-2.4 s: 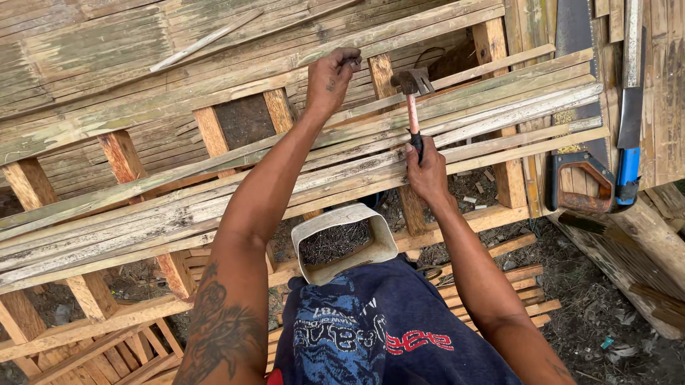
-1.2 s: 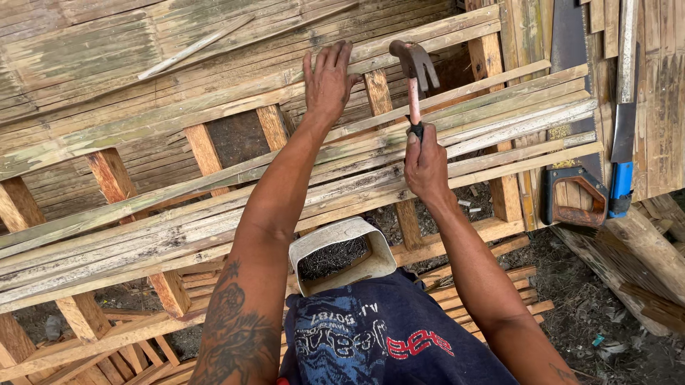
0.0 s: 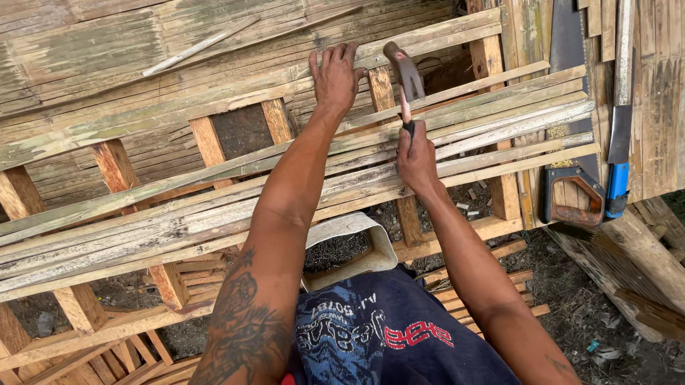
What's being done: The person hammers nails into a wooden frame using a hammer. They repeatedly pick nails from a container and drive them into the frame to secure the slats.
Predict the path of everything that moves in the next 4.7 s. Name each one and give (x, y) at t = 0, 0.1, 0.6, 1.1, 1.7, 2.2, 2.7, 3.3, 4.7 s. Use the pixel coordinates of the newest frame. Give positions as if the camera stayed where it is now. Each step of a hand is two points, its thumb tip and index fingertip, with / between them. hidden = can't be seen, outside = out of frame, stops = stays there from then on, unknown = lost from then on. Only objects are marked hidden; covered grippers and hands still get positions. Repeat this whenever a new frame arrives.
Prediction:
claw hammer with pink and black handle: (406, 103) (409, 60) (432, 108) (384, 106) (317, 170) (333, 166) (322, 138) (305, 129) (309, 97)
left hand: (362, 73)/(351, 42) (362, 76)/(350, 45) (362, 81)/(350, 50) (346, 146)/(345, 135) (333, 263)/(331, 260) (338, 265)/(340, 253) (275, 96)/(271, 92) (275, 97)/(271, 91) (250, 99)/(243, 63)
right hand: (415, 121)/(407, 119) (412, 108)/(409, 111) (415, 109)/(416, 112) (391, 124)/(396, 133) (330, 199)/(341, 200) (340, 196)/(348, 197) (331, 170)/(339, 172) (308, 146)/(315, 145) (305, 125)/(312, 125)

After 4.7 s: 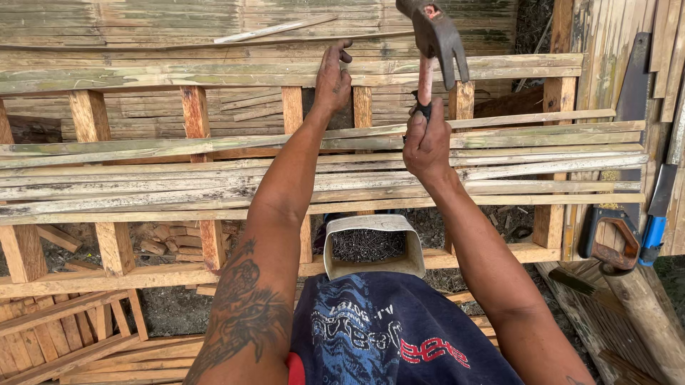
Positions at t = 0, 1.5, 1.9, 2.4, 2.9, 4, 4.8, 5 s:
claw hammer with pink and black handle: (426, 73) (357, 132) (291, 68) (322, 85) (325, 92) (339, 57) (339, 155) (335, 161)
small nail: hidden (361, 188) (220, 36) (291, 67) (298, 72) hidden hidden hidden
left hand: (338, 71)/(347, 36) (352, 189)/(357, 180) (220, 41)/(216, 35) (291, 69)/(287, 63) (301, 75)/(297, 68) (282, 84)/(276, 61) (356, 259)/(354, 257) (357, 252)/(359, 249)
right hand: (415, 97)/(414, 101) (364, 162)/(368, 163) (307, 99)/(311, 106) (331, 116)/(337, 115) (340, 125)/(346, 122) (338, 109)/(342, 108) (353, 181)/(361, 182) (349, 188)/(358, 189)

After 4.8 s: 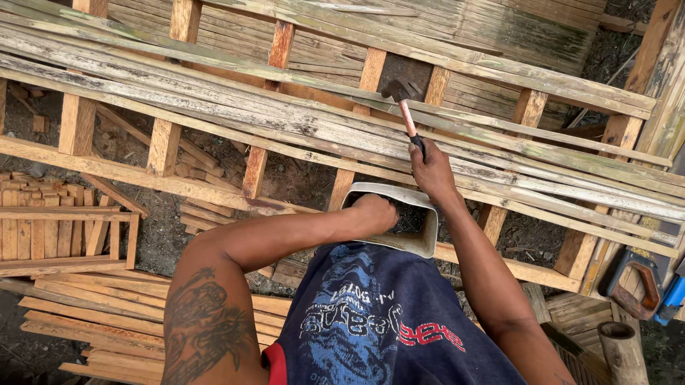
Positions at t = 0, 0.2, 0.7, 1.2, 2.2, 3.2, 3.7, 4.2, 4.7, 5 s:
claw hammer with pink and black handle: (408, 118) (405, 120) (386, 94) (355, 47) (336, 5) outside (376, 44) (383, 110) (354, 94) (283, 31)
left hand: (383, 223)/(379, 222) (383, 219)/(384, 217) (391, 214)/(403, 213) (291, 10)/outside (295, 12)/outside (276, 18)/(279, 9) (304, 39)/(301, 32) (385, 214)/(391, 208) (382, 197)/(382, 185) outside
right hand: (412, 145)/(416, 150) (410, 148)/(414, 154) (392, 121)/(398, 131) (363, 71)/(370, 81) (346, 34)/(350, 34) (331, 23)/(339, 34) (385, 70)/(384, 88) (391, 138)/(398, 150) (362, 121)/(374, 132) (299, 59)/(308, 63)

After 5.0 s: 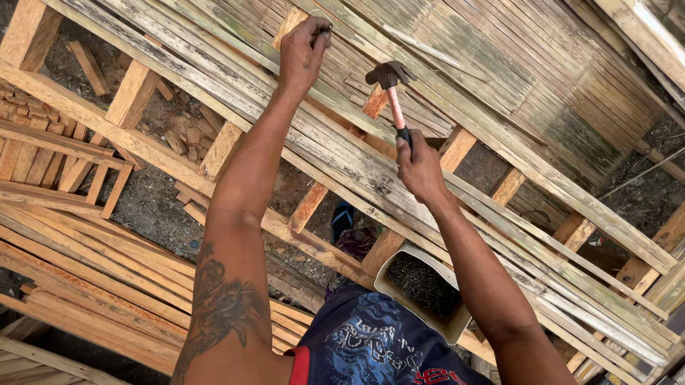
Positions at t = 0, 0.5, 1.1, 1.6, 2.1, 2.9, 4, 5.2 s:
claw hammer with pink and black handle: (395, 108) (338, 9) (353, 29) (348, 0) (329, 8) (450, 179) (528, 339) (562, 287)
long greenish bamboo slat: (387, 136) (387, 136) (387, 136) (387, 136) (387, 136) (387, 136) (387, 136) (458, 221)
small nail: (329, 30) outside (319, 15) hidden hidden hidden hidden hidden
left hand: (328, 36)/(331, 27) outside outside outside outside (419, 174)/(416, 170) (485, 361)/(481, 349) (513, 276)/(506, 260)
right hand: (399, 141)/(402, 144) (348, 38)/(352, 38) (363, 62)/(366, 70) (351, 35)/(354, 39) (346, 42)/(352, 51) (434, 205)/(439, 202) (510, 349)/(513, 356) (545, 304)/(560, 300)

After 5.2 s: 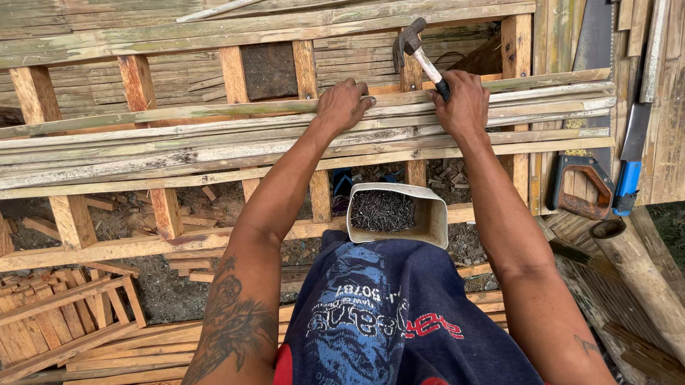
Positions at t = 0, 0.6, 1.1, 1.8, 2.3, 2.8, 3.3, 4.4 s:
claw hammer with pink and black handle: (427, 65) (410, 29) (338, 33) (478, 8) (469, 33) (402, 105) (446, 103) (548, 22)
long greenish bamboo slat: (305, 106) (279, 68) (290, 72) (296, 64) (275, 51) stops
left hand: (376, 103)/(364, 95) (350, 70)/(344, 48) (296, 73)/(290, 49) (334, 51)/(349, 26) (391, 97)/(394, 88) (381, 217)/(387, 207) (424, 220)/(420, 207) (505, 17)/(507, 12)
right hand: (430, 95)/(442, 78) (410, 56)/(423, 45) (353, 57)/(358, 43) (451, 26)/(461, 30) (447, 64)/(456, 70) (398, 133)/(407, 129) (435, 129)/(441, 126) (539, 64)/(546, 60)

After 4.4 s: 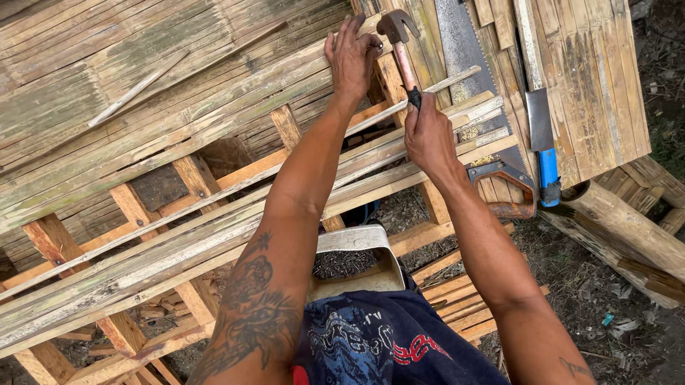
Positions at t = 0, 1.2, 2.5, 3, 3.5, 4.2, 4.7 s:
claw hammer with pink and black handle: (405, 66) (443, 94) (313, 212) (319, 184) (304, 152) (306, 142) (284, 122)
small nail: hidden hidden hidden (289, 198) (268, 116) hidden hidden
left hand: (377, 50)/(376, 45) (355, 72)/(361, 60) (338, 280)/(341, 271) (290, 205)/(292, 196) (265, 119)/(266, 115) (249, 111)/(242, 102) (241, 106)/(237, 102)
right hand: (412, 108)/(418, 101) (420, 106)/(425, 101) (335, 236)/(344, 232) (335, 211)/(345, 213) (320, 187)/(323, 179) (324, 171)/(330, 170) (309, 168)/(314, 159)

